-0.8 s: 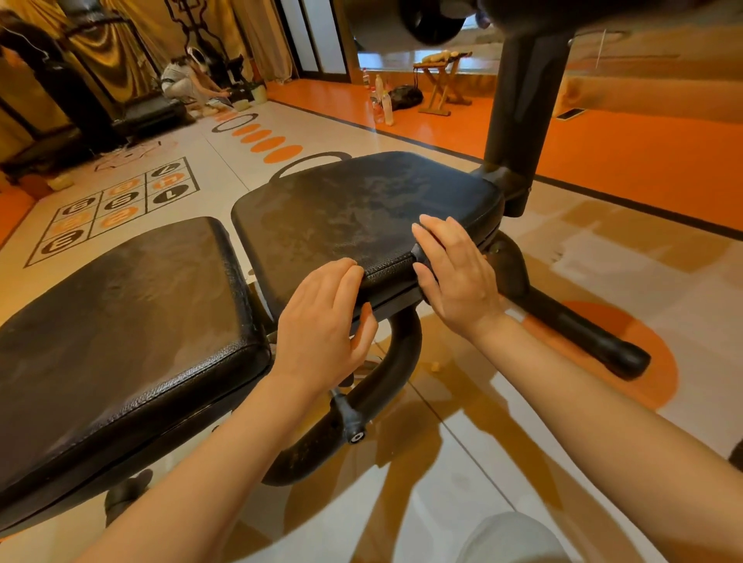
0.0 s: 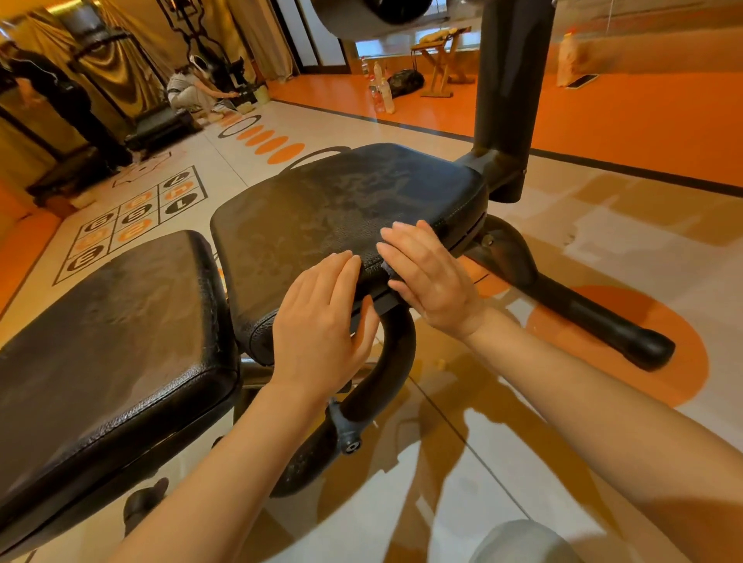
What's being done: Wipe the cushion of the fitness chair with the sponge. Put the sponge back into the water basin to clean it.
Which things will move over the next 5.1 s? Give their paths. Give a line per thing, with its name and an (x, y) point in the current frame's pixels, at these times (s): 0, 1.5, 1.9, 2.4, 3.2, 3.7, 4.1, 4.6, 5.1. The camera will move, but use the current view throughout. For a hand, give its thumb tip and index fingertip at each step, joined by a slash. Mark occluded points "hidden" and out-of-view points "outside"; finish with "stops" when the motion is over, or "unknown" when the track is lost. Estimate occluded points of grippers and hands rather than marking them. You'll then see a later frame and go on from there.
dark cleaning sponge: (389, 270) (422, 254) (390, 269) (346, 289) (281, 309) outside hidden hidden hidden
left hand: (366, 294)/(351, 259) (363, 300)/(350, 258) (330, 328)/(308, 278) (306, 347)/(294, 297) (246, 363)/(259, 328) outside unknown
right hand: (390, 269)/(384, 236) (420, 251)/(415, 220) (375, 287)/(360, 262) (339, 290)/(336, 255) (265, 314)/(273, 288) outside unknown

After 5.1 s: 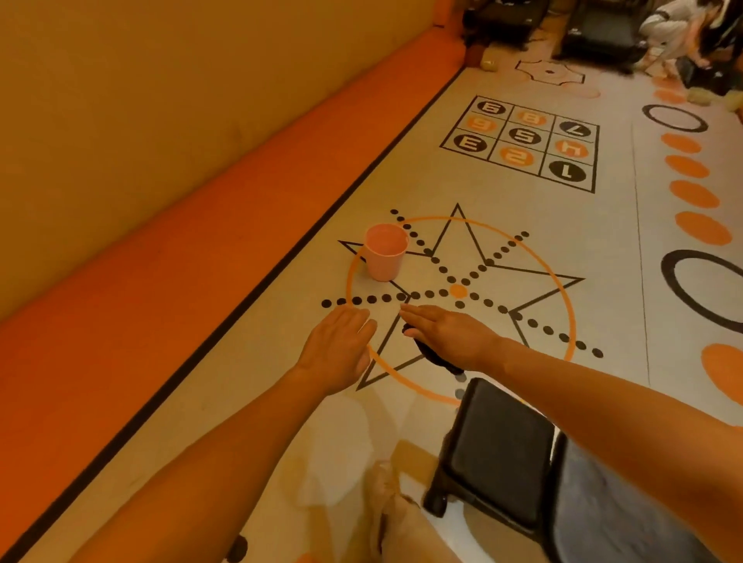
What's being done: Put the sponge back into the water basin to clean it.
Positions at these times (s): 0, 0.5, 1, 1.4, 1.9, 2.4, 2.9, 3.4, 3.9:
dark cleaning sponge: (437, 355) (386, 232) (398, 196) (394, 200) (385, 233) (384, 252) stops
left hand: (370, 347)/(372, 323) (348, 222)/(347, 210) (370, 191)/(371, 185) (376, 195)/(376, 189) (372, 247)/(367, 236) (368, 267)/(364, 257) (367, 264)/(362, 256) (364, 266)/(360, 259) (362, 268)/(358, 261)
right hand: (407, 329)/(397, 306) (381, 225)/(372, 214) (396, 193)/(391, 185) (395, 200)/(394, 198) (392, 240)/(390, 234) (387, 258)/(386, 258) (383, 258)/(383, 255) (384, 271)/(382, 258) (385, 268)/(381, 259)

